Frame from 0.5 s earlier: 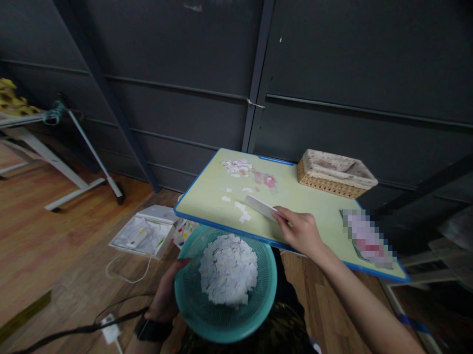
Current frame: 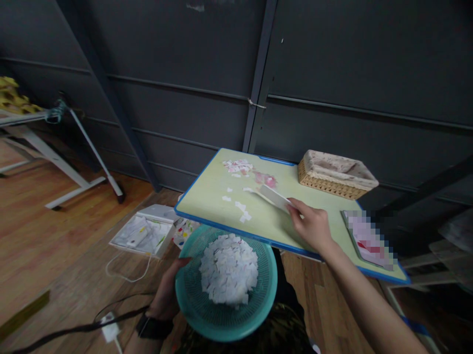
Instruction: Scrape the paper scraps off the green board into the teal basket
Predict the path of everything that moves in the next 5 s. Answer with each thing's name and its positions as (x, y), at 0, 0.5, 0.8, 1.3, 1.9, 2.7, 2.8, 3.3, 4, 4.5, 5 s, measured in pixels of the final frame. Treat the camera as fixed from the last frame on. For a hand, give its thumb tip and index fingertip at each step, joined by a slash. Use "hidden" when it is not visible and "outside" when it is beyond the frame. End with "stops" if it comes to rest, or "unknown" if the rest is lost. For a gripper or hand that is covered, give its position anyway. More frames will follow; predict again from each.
white scraper card: (275, 198) (263, 218) (250, 235) (256, 223) (219, 235) (282, 200) (286, 193) (282, 174) (267, 180) (267, 184) (271, 190)
teal plastic basket: (226, 281) (225, 276) (221, 272) (221, 272) (219, 275) (222, 278) (222, 279) (221, 280) stops
right hand: (290, 208)/(286, 203) (282, 229)/(275, 222) (275, 249)/(261, 240) (277, 233)/(267, 230) (243, 252)/(226, 246) (300, 214)/(292, 207) (302, 201)/(298, 197) (295, 173)/(291, 169) (278, 177)/(273, 175) (278, 180)/(273, 179) (281, 186)/(277, 185)

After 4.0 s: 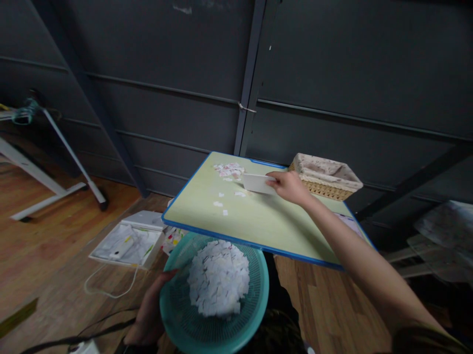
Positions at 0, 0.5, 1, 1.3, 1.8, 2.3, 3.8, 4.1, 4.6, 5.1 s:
white scraper card: (259, 184) (259, 188) (263, 194) (260, 193) (239, 180) (238, 212) (247, 186) (241, 177) (240, 174) (236, 176)
small heap of white paper scraps: (229, 171) (229, 171) (229, 171) (229, 171) (229, 171) (229, 171) (229, 171) (222, 172) stops
right hand: (269, 181)/(265, 179) (270, 184)/(265, 183) (273, 190)/(269, 189) (271, 190)/(266, 187) (251, 177)/(244, 175) (254, 218)/(246, 217) (259, 189)/(254, 183) (251, 178)/(248, 174) (250, 174)/(246, 171) (246, 176)/(242, 172)

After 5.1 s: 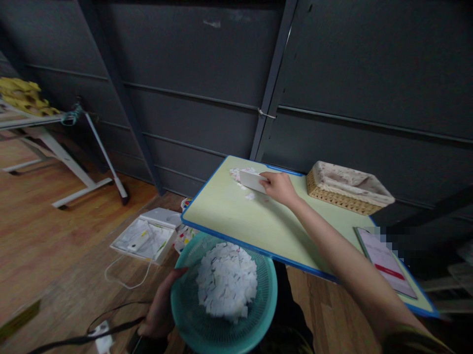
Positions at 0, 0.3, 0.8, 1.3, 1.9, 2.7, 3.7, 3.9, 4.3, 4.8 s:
white scraper card: (253, 181) (257, 179) (249, 180) (248, 181) (254, 187) (240, 189) (222, 215) (220, 233) (268, 194) (246, 233)
teal plastic basket: (224, 293) (224, 293) (224, 293) (224, 294) (224, 293) (199, 280) (200, 279) (201, 279) (208, 284) (216, 285)
left hand: (191, 270)/(197, 270) (193, 271)/(198, 269) (192, 271)/(197, 268) (192, 271)/(198, 267) (193, 270)/(197, 269) (167, 270)/(173, 267) (168, 269)/(172, 264) (168, 268)/(173, 265) (178, 269)/(179, 269) (186, 268)/(189, 260)
right hand: (263, 181)/(259, 177) (266, 180)/(261, 176) (260, 182)/(256, 177) (259, 182)/(254, 178) (264, 188)/(259, 184) (249, 196)/(246, 191) (239, 222)/(229, 219) (239, 238)/(229, 236) (280, 197)/(276, 190) (265, 243)/(255, 238)

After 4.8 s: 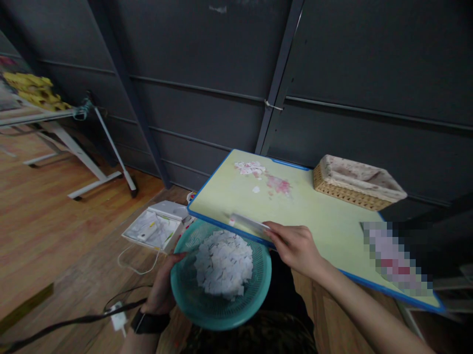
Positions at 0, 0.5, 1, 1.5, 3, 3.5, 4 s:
white scraper card: (251, 224) (263, 215) (273, 211) (308, 307) (267, 185) (281, 187) (270, 185)
teal plastic basket: (221, 272) (222, 272) (231, 272) (250, 296) (247, 301) (248, 305) (243, 297)
left hand: (192, 255)/(195, 248) (193, 256)/(197, 246) (197, 261)/(201, 256) (215, 274)/(222, 263) (214, 272)/(214, 275) (211, 274)/(209, 275) (209, 271)/(206, 271)
right hand: (269, 234)/(259, 229) (283, 225)/(273, 218) (289, 219)/(285, 215) (297, 258)/(288, 267) (279, 185)/(279, 178) (293, 188)/(287, 181) (282, 185)/(276, 179)

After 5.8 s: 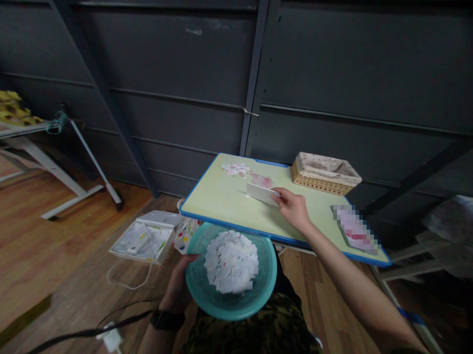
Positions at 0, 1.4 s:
white scraper card: (263, 195) (290, 179)
left hand: (202, 257)/(205, 247) (200, 262)/(201, 260)
right hand: (274, 197)/(269, 193) (296, 186)/(291, 181)

